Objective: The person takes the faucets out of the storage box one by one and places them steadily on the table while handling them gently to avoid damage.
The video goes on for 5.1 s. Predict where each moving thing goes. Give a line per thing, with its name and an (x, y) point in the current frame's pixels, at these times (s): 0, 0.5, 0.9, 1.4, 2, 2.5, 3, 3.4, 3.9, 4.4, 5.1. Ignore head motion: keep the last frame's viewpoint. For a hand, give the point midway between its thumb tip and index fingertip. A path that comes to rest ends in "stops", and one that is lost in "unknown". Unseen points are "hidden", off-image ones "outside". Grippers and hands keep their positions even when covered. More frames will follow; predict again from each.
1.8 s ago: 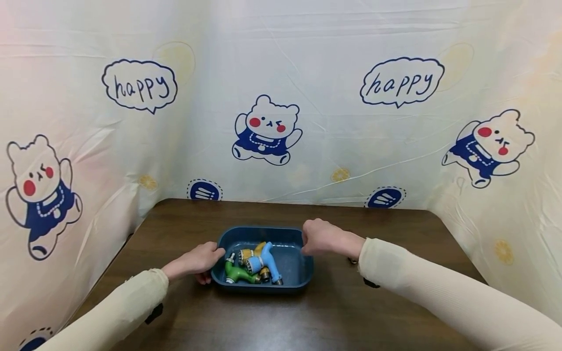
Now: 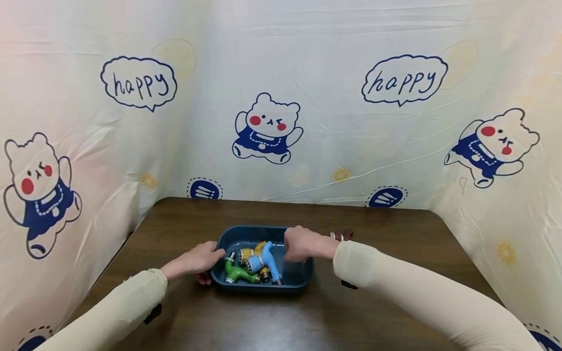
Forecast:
right hand: (279, 260) (274, 262) (273, 264) (268, 269) (265, 270) (265, 270) (265, 268) (265, 268) (263, 265) stops

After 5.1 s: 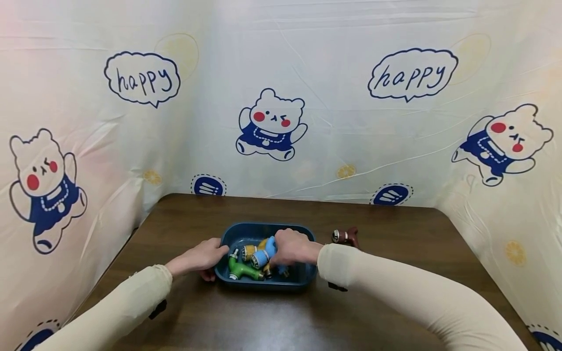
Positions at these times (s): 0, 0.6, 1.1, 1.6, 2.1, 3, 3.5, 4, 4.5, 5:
light blue faucet: (270, 253) (272, 251) (275, 251) (276, 250) (280, 249) (282, 246) (286, 244) (289, 242) (292, 241) (295, 239)
right hand: (265, 261) (265, 260) (271, 260) (272, 258) (277, 259) (280, 256) (282, 254) (287, 252) (290, 250) (293, 249)

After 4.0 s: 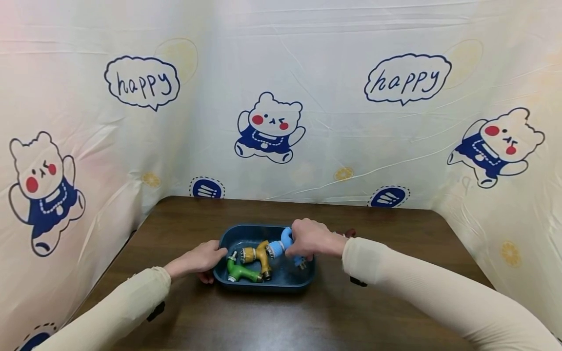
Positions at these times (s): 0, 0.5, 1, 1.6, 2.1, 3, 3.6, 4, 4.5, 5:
light blue faucet: (287, 244) (290, 242) (293, 240) (300, 238) (307, 237) (316, 238) (322, 240) (325, 240) (329, 240) (332, 241)
right hand: (286, 253) (289, 251) (291, 250) (298, 245) (305, 247) (315, 247) (319, 250) (323, 251) (326, 250) (327, 252)

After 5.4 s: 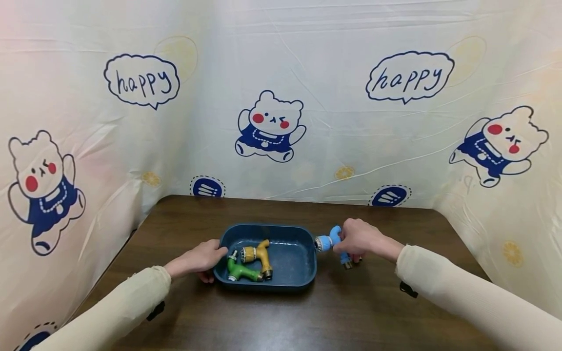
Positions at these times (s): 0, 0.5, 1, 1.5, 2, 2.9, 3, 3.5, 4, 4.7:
light blue faucet: (336, 242) (339, 242) (340, 241) (342, 242) (345, 243) (349, 246) (351, 247) (353, 247) (354, 248) (360, 249)
right hand: (331, 252) (334, 252) (336, 252) (338, 254) (338, 254) (345, 257) (345, 257) (348, 259) (351, 260) (356, 261)

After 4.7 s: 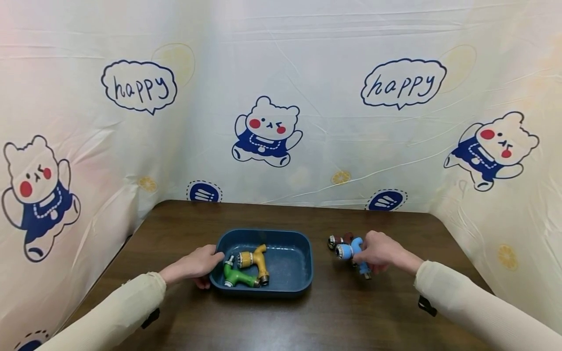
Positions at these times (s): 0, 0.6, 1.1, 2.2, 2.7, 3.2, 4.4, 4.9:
light blue faucet: (357, 253) (362, 252) (364, 252) (373, 251) (378, 251) (383, 251) (387, 248) (389, 248)
right hand: (353, 265) (358, 264) (360, 264) (370, 262) (376, 262) (381, 261) (384, 258) (387, 258)

